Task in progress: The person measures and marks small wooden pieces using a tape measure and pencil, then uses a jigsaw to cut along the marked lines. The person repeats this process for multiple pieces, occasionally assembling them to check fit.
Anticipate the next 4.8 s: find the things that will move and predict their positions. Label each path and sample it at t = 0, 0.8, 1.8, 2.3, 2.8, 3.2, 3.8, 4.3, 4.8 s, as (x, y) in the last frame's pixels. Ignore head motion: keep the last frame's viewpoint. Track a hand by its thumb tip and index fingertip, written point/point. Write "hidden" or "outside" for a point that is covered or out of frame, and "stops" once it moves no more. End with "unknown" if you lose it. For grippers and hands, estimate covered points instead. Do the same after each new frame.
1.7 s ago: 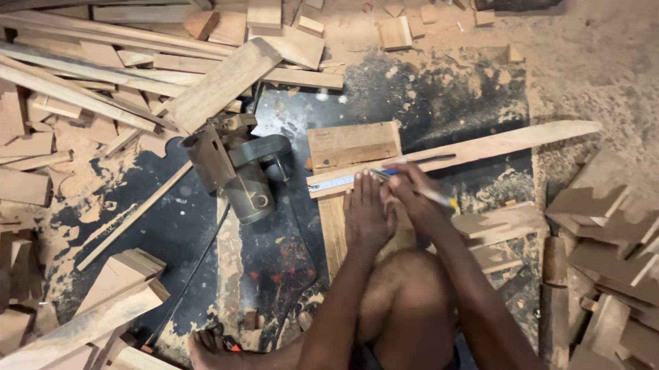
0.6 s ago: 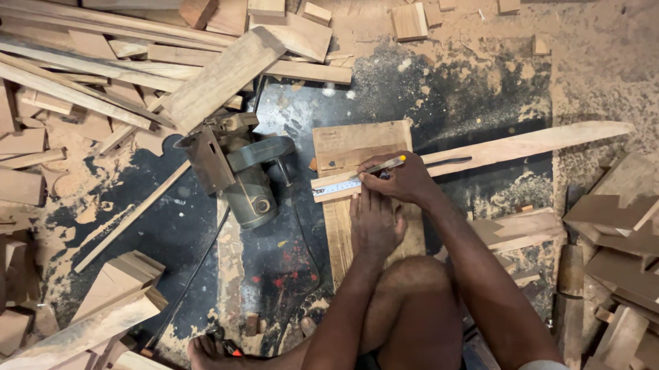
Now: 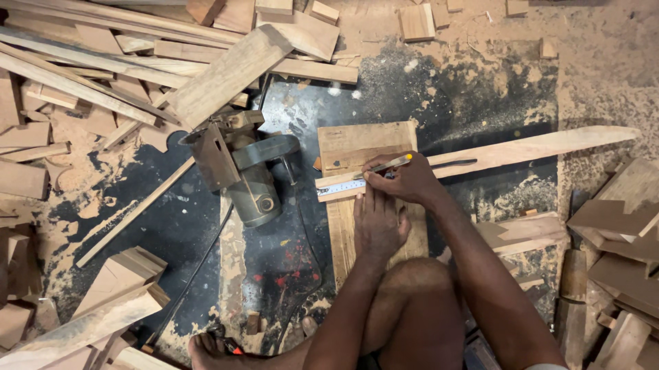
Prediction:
blue tape measure: (347, 186) (346, 182) (356, 187) (352, 185) (350, 183) (346, 202) (375, 207) (400, 212) (400, 212)
yellow-tipped pencil: (388, 164) (384, 158) (410, 165) (399, 167) (402, 164) (398, 180) (384, 211) (507, 323) (476, 360)
left hand: (405, 212)/(389, 185) (405, 209)/(388, 183) (408, 204)/(395, 182) (403, 206)/(390, 179) (401, 208)/(388, 179) (394, 209)/(385, 193) (349, 244)/(346, 234) (350, 247)/(340, 240) (347, 253)/(336, 236)
right hand: (368, 176)/(367, 168) (366, 174)/(366, 166) (402, 148)/(402, 142) (389, 151)/(393, 142) (388, 149)/(390, 141) (386, 160)/(386, 157) (372, 209)/(372, 202) (492, 303)/(500, 290) (458, 346)/(483, 327)

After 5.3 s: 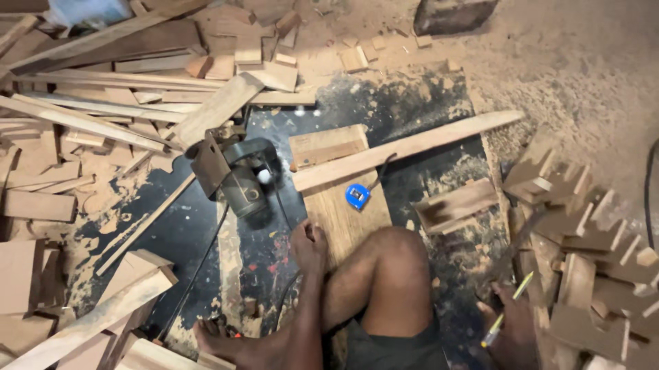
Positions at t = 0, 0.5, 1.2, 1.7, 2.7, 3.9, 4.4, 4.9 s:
yellow-tipped pencil: (508, 309) (354, 195) (369, 173) stops
metal try square: (512, 254) (327, 157) (315, 163) (318, 162) stops
left hand: (316, 226)/(309, 219) (336, 189)/(343, 190) (319, 190)/(323, 195) (331, 186)/(337, 188) (338, 185)/(343, 188) (337, 186)/(342, 187) (342, 199)/(325, 201) (355, 188)/(345, 167)
right hand: (478, 306)/(489, 287) (352, 202)/(338, 186) (359, 198)/(355, 166) (360, 193)/(357, 173) (364, 192)/(362, 173) (364, 193)/(361, 173) (361, 194)/(360, 175) (366, 190)/(359, 174)

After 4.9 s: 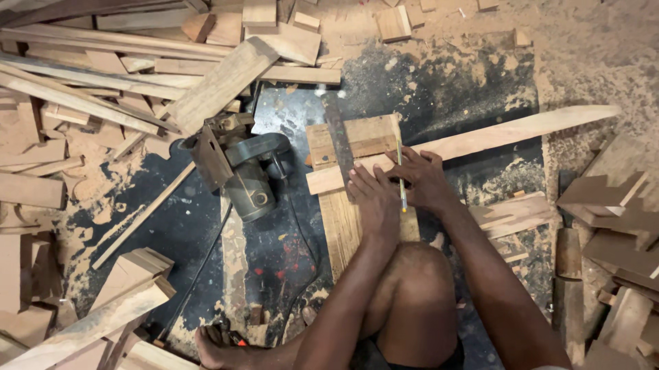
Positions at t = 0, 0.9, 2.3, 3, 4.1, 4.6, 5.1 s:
yellow-tipped pencil: (401, 177) (402, 176) (401, 127) (345, 153) (328, 146) (372, 131) (505, 286)
metal try square: (343, 152) (337, 154) (326, 150) (324, 139) (322, 134) (323, 149) (357, 172)
left hand: (382, 191)/(372, 166) (380, 194)/(374, 176) (381, 190)/(377, 169) (394, 190)/(395, 170) (393, 196)/(394, 173) (388, 197)/(385, 171) (373, 193)/(368, 179)
right hand: (394, 193)/(388, 174) (392, 187)/(386, 173) (389, 140)/(384, 149) (343, 173)/(352, 170) (333, 169)/(341, 162) (357, 146)/(360, 138) (486, 294)/(490, 289)

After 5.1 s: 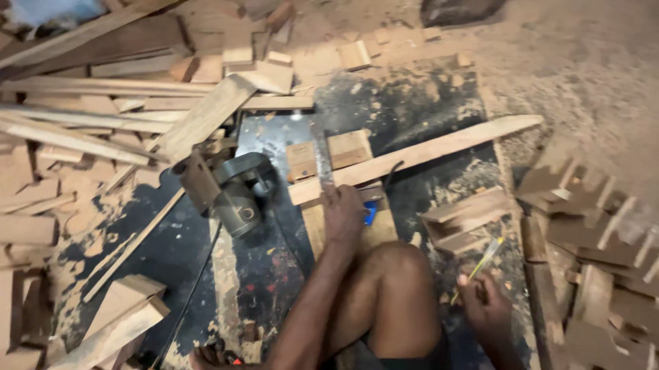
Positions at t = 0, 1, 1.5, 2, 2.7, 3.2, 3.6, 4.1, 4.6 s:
blue tape measure: (369, 213) (369, 213) (371, 208) (404, 237) (449, 277) stops
yellow-tipped pencil: (477, 270) (484, 329) (488, 359) (488, 359) (488, 359) hidden hidden hidden hidden
metal try square: (325, 168) outside outside outside outside hidden hidden hidden hidden
corded power saw: (226, 191) (226, 191) (226, 191) (226, 191) (226, 191) (235, 188) (237, 176) (274, 233) (338, 258)
left hand: (351, 201)/(345, 189) (397, 231)/(399, 234) (381, 215)/(369, 198) (460, 294)/(461, 287) (266, 200)/(250, 178) (231, 187)/(232, 161) (247, 153)/(247, 147) (256, 246)/(261, 240) (314, 292)/(321, 284)
right hand: (463, 282)/(466, 278) (495, 348)/(485, 335) (474, 366)/(471, 357) (466, 365)/(463, 359) (495, 329)/(496, 316) (606, 305)/(606, 292) (494, 330)/(483, 302) (355, 264)/(364, 234) (358, 268)/(383, 234)

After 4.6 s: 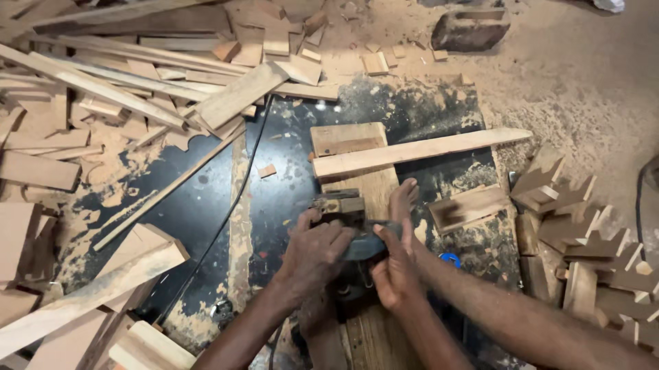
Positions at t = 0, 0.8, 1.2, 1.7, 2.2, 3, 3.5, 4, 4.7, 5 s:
corded power saw: (350, 236) (349, 245) (355, 243) (374, 223) (378, 230) (361, 231) (358, 185) stops
long tapered wooden plank: (423, 149) (420, 149) (420, 148) (418, 148) (401, 151) (394, 151) stops
left hand: (341, 242)/(350, 232) (326, 172)/(315, 169) (323, 169)/(318, 164) (318, 168)/(315, 154) (290, 165)/(288, 150) stops
right hand: (378, 231)/(397, 211) (376, 244)/(396, 221) (380, 230)/(383, 220) (406, 225)/(421, 195) (403, 232)/(421, 202) (372, 216)/(375, 213) (360, 180)/(365, 170) (353, 173)/(360, 171) (356, 177)/(362, 171) (356, 179)/(364, 175)

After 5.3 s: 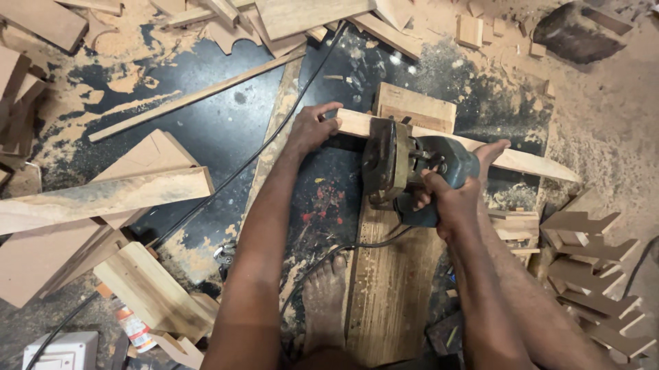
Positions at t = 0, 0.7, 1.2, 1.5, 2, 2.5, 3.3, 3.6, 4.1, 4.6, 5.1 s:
right hand: (426, 173)/(434, 172) (423, 174)/(430, 175) (422, 174)/(426, 176) (421, 175)/(427, 177) (419, 175)/(426, 176) (419, 175)/(425, 177) (414, 177)/(420, 183) (415, 177)/(420, 180) (418, 175)/(423, 177) stops

